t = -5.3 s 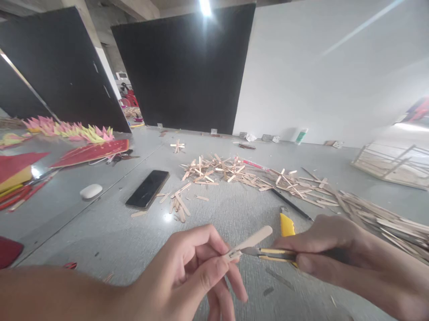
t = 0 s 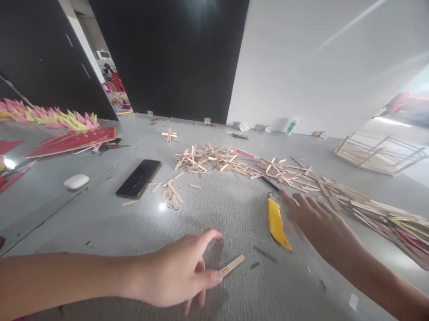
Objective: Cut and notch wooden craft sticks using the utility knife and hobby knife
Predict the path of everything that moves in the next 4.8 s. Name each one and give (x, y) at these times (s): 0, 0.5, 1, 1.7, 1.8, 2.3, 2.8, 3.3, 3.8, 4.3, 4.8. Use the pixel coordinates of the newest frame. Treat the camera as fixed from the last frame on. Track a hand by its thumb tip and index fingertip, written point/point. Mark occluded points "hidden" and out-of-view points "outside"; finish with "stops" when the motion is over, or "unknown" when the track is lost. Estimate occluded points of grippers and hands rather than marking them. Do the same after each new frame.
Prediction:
wooden craft stick: (228, 268) (216, 267) (217, 263) (214, 256) (214, 257) stops
yellow utility knife: (277, 223) (323, 223) (293, 248) (284, 249) (283, 235) (281, 253) (282, 254) (281, 263) (279, 258) (283, 259) (281, 265)
left hand: (220, 274)/(222, 241) (214, 264)/(217, 286) (208, 259)/(204, 263) (222, 259)/(221, 242) (221, 270)/(234, 226) (220, 283)/(234, 247) (221, 286)/(232, 247) (227, 282)/(232, 248) (228, 285)/(227, 251) (228, 288)/(234, 246) (227, 285)/(232, 252)
right hand: (308, 212)/(279, 199) (280, 213)/(284, 209) (237, 241)/(233, 239) (227, 256)/(232, 253) (229, 246)/(238, 256) (223, 242)/(235, 258) (224, 243)/(236, 260) stops

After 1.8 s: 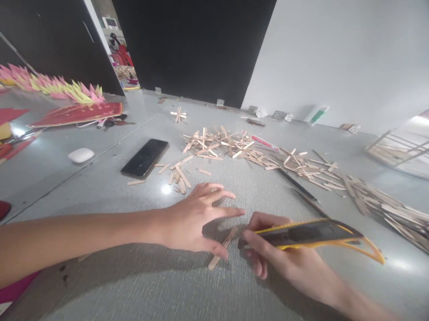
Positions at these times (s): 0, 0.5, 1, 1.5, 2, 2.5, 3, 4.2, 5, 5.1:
yellow utility knife: (310, 235) (304, 255) (304, 256) (303, 265) (302, 261) (308, 263) (303, 268) (304, 265) (306, 269) (307, 269)
left hand: (230, 262)/(247, 218) (227, 273)/(245, 239) (229, 277)/(242, 238) (236, 275)/(242, 240) (237, 278)/(235, 241) (237, 281)/(244, 238) (237, 278)/(242, 244) (237, 275)/(241, 243) (238, 274)/(237, 243) unknown
right hand: (242, 239)/(250, 250) (234, 233)/(245, 251) (235, 235)/(247, 253) (235, 235)/(247, 254) (234, 233)/(246, 256) (238, 234)/(250, 255) (236, 235)/(248, 255) stops

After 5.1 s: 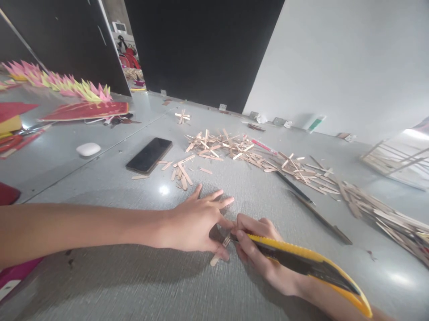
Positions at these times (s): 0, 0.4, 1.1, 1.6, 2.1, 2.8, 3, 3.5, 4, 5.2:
wooden craft stick: (224, 244) (224, 244) (223, 239) (216, 206) (216, 214) (228, 233) stops
yellow utility knife: (300, 261) (298, 259) (307, 253) (302, 250) (301, 249) (296, 256) (293, 257) (286, 258) (291, 260) (295, 261)
right hand: (236, 232)/(246, 249) (235, 232)/(246, 249) (241, 225)/(249, 248) (248, 214)/(257, 241) (247, 216)/(251, 237) (237, 231)/(245, 248) (234, 233)/(244, 249) (231, 235)/(239, 251) (232, 232)/(245, 250) (231, 235)/(239, 249)

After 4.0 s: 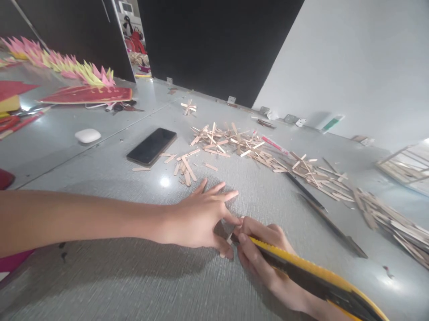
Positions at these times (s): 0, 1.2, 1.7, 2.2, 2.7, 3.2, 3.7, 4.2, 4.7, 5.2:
wooden craft stick: (231, 237) (231, 237) (231, 238) (232, 239) (231, 237) (231, 238) (232, 239) (231, 238) (227, 230) (217, 224)
yellow utility knife: (307, 276) (313, 278) (312, 274) (315, 276) (309, 283) (313, 275) (314, 272) (310, 286) (317, 278) (269, 257)
left hand: (240, 265)/(242, 238) (238, 260)/(242, 240) (239, 264)/(240, 240) (238, 263)/(242, 240) (237, 263)/(241, 240) (237, 262)/(237, 241) (239, 262)/(238, 240) (235, 260)/(238, 240) (224, 256)/(235, 224) (207, 218)/(207, 224)
right hand: (239, 237)/(252, 257) (238, 240)/(245, 255) (237, 235)/(245, 252) (240, 237)/(246, 254) (235, 242)/(245, 257) (237, 240)/(245, 256) (239, 234)/(246, 251) (237, 244)/(246, 259) (245, 233)/(241, 237) (286, 234)/(253, 215)

